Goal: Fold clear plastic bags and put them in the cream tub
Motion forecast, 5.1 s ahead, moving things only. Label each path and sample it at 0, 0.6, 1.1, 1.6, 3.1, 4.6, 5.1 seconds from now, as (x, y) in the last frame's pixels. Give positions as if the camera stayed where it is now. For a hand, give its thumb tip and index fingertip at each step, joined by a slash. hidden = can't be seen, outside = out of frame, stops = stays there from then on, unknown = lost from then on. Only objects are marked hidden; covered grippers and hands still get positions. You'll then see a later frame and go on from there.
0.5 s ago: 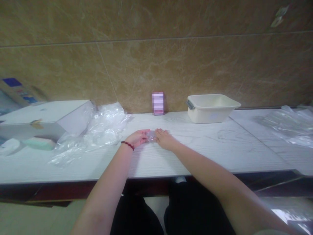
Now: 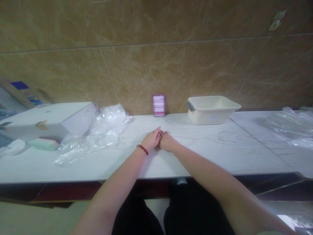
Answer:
clear plastic bag: (159, 138) (157, 140) (158, 138) (158, 137) (164, 128) hidden hidden
left hand: (159, 135)/(161, 128) (156, 138)/(154, 132) (155, 138)/(153, 133) (150, 135)/(148, 134) (151, 127)/(152, 129) (153, 131)/(152, 133) (152, 132)/(153, 133)
right hand: (158, 142)/(156, 135) (157, 140)/(157, 133) (161, 140)/(161, 132) (161, 131)/(160, 130) (163, 125)/(164, 124) unknown

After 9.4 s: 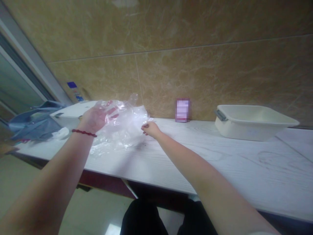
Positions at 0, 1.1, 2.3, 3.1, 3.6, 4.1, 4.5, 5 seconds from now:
clear plastic bag: (122, 119) (146, 132) (192, 155) (188, 146) (195, 138) (197, 136) (196, 121) (193, 125)
left hand: (104, 107)/(108, 105) (130, 119)/(135, 113) (187, 132)/(184, 133) (182, 143)/(181, 135) (185, 128)/(182, 130) (185, 138)/(182, 129) (183, 123)/(179, 115) (184, 115)/(183, 113)
right hand: (141, 129)/(142, 129) (168, 131)/(165, 128) (211, 125)/(209, 125) (200, 118)/(199, 119) (202, 112)/(200, 116) (204, 108)/(202, 112) (203, 97)/(200, 99) (208, 115)/(203, 115)

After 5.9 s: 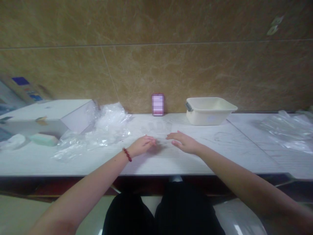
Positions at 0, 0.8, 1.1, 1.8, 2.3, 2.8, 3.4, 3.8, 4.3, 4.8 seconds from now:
left hand: (155, 143)/(157, 147) (162, 143)/(160, 135) (160, 136)/(159, 128) (165, 138)/(164, 130) (176, 151)/(176, 140) (168, 127)/(170, 128) (166, 137)/(167, 134) (165, 136)/(166, 134) (166, 138)/(169, 135) (139, 126)/(140, 124)
right hand: (171, 143)/(165, 140) (168, 125)/(166, 121) (165, 138)/(165, 130) (183, 131)/(185, 131) (179, 131)/(179, 128) (173, 137)/(171, 128) (176, 139)/(173, 136) (175, 143)/(172, 136) (176, 146)/(171, 135) (176, 139)/(172, 129)

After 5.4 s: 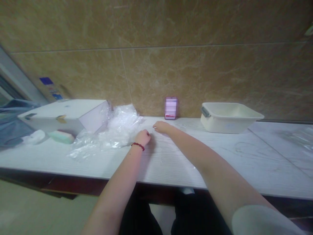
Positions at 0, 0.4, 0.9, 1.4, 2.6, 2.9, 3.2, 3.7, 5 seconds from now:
clear plastic bag: (169, 140) (169, 142) (172, 141) (174, 142) (176, 141) (176, 143) (177, 144) (178, 150) (174, 140)
left hand: (149, 135)/(149, 136) (159, 137)/(151, 137) (161, 139)/(157, 135) (162, 141)/(159, 134) (163, 140)/(165, 135) (164, 141)/(165, 136) (161, 141)/(164, 136) (166, 168)/(170, 156) (166, 134)/(164, 137)
right hand: (155, 130)/(153, 128) (155, 129)/(154, 129) (165, 132)/(162, 128) (171, 137)/(167, 138) (175, 135)/(171, 135) (175, 137)/(174, 135) (185, 157)/(182, 155) (191, 164)/(188, 163) (185, 137)/(186, 139)

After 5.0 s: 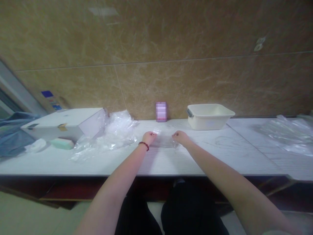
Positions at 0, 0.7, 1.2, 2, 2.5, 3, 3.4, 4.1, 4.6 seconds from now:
left hand: (157, 134)/(155, 138) (154, 138)/(150, 136) (154, 142)/(152, 137) (154, 136)/(151, 132) (155, 140)/(152, 135) (155, 141)/(153, 137) (152, 140)/(150, 136) (154, 134)/(151, 129) (162, 140)/(163, 135)
right hand: (173, 136)/(174, 137) (174, 137)/(175, 136) (176, 136)/(176, 132) (175, 134)/(175, 131) (175, 140)/(176, 136) stops

